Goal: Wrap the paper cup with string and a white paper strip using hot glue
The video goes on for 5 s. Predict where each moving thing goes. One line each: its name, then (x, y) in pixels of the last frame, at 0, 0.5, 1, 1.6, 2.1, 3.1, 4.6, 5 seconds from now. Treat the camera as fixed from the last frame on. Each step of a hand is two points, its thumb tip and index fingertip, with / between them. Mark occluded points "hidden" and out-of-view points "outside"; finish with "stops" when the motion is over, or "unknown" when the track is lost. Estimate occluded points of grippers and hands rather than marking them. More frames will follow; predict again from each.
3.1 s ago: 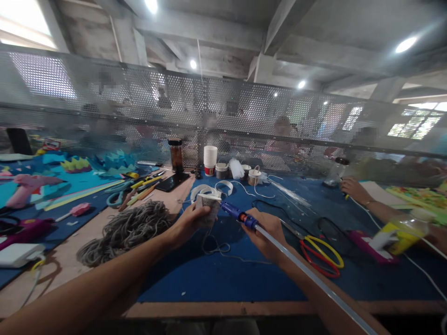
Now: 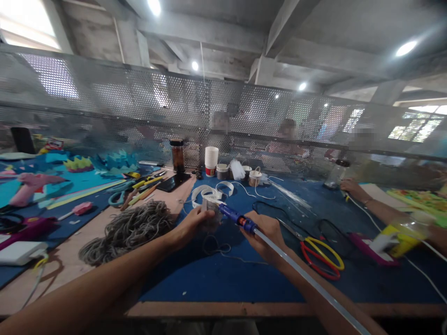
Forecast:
blue hot glue gun: (238, 220) (236, 221) (238, 220) (242, 218) (259, 196) (266, 216) stops
right hand: (242, 224)/(245, 225) (241, 225)/(244, 227) (243, 225)/(244, 226) (245, 222)/(247, 224) (252, 202)/(254, 207) (217, 219)/(221, 215) (236, 203)/(235, 207) (235, 203)/(235, 208)

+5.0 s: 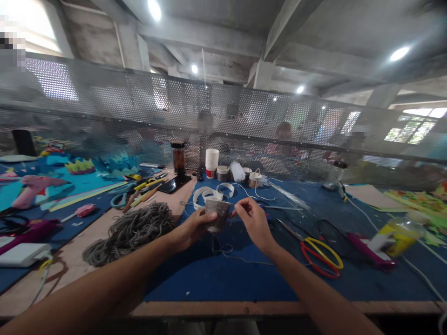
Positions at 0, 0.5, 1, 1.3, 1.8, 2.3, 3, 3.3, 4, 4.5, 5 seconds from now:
right hand: (237, 204)/(236, 208) (236, 205)/(236, 209) (237, 205)/(236, 210) (236, 206)/(235, 210) (236, 205)/(235, 210) (236, 206)/(235, 211) (230, 210)/(229, 212) (229, 213)/(229, 214) (232, 209)/(232, 213) stops

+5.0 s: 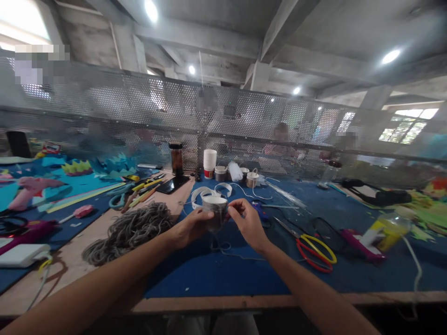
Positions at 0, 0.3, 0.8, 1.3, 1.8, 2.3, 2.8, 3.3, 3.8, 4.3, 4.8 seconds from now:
paper cup wrapped in grey string: (214, 210) (211, 211) (212, 212) (210, 210) (212, 210) (210, 210) (211, 214) (209, 215) (209, 219) (212, 221) (213, 225)
red and yellow scissors: (307, 246) (307, 246) (299, 238) (303, 243) (311, 260) (316, 264) (265, 261) (249, 257) stops
left hand: (215, 214)/(227, 208) (209, 211)/(221, 206) (204, 207)/(222, 209) (207, 205)/(220, 208) (207, 206)/(219, 207) (207, 205)/(217, 205) (208, 205)/(221, 213) (206, 204)/(221, 217) (208, 207)/(222, 224) (210, 210)/(220, 229) (213, 216)/(222, 235)
right hand: (230, 208)/(229, 208) (232, 210)/(229, 211) (298, 230)/(299, 229) (308, 243)/(310, 242) (313, 261)/(312, 259) (304, 269)/(298, 256) (264, 268)/(256, 271) (251, 270)/(246, 279) stops

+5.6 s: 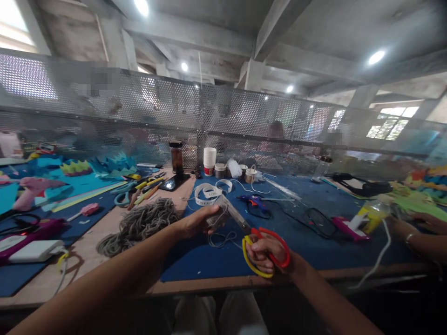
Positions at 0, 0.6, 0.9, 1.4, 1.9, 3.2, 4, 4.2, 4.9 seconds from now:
paper cup wrapped in grey string: (219, 213) (219, 208) (217, 204) (216, 201) (214, 199) (219, 205) stops
red and yellow scissors: (254, 235) (256, 232) (276, 230) (289, 231) (295, 233) stops
left hand: (219, 205)/(226, 219) (218, 202)/(225, 215) (217, 200)/(224, 203) (216, 201)/(221, 197) (214, 199)/(220, 195) (220, 216)/(223, 200) (223, 220)/(220, 200) stops
right hand: (253, 249)/(253, 256) (253, 245)/(259, 252) (275, 236)/(276, 231) (284, 221)/(282, 220) (217, 212)/(219, 219) (224, 210)/(225, 199) (220, 216)/(225, 198) (220, 216)/(225, 198) (231, 206)/(231, 198)

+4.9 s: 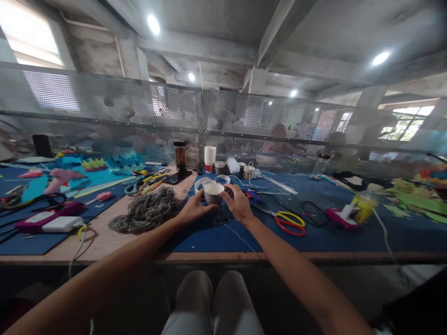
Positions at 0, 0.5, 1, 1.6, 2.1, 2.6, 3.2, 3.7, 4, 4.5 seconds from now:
white paper strip: (204, 181) (204, 181) (204, 181) (208, 179) (220, 171) (216, 166) (217, 175) (215, 163) (213, 182) (217, 202)
white string piece: (248, 186) (246, 183) (235, 176) (234, 175) (212, 183) stops
left hand: (217, 206)/(215, 189) (216, 212)/(215, 194) (197, 198)/(207, 190) (205, 177)/(206, 178) (218, 166)/(219, 168) (198, 168)/(196, 172) (192, 165)/(193, 163) (199, 168)/(193, 173) (186, 198)/(188, 194) (209, 209)/(202, 213)
right hand: (223, 192)/(224, 186) (260, 171)/(257, 170) (242, 180)/(240, 181) (244, 181)/(241, 179) (226, 172)/(224, 162) (239, 160)/(234, 160) (240, 149)/(234, 149) (222, 162)/(223, 164) (230, 168)/(233, 177) (223, 194)/(226, 194)

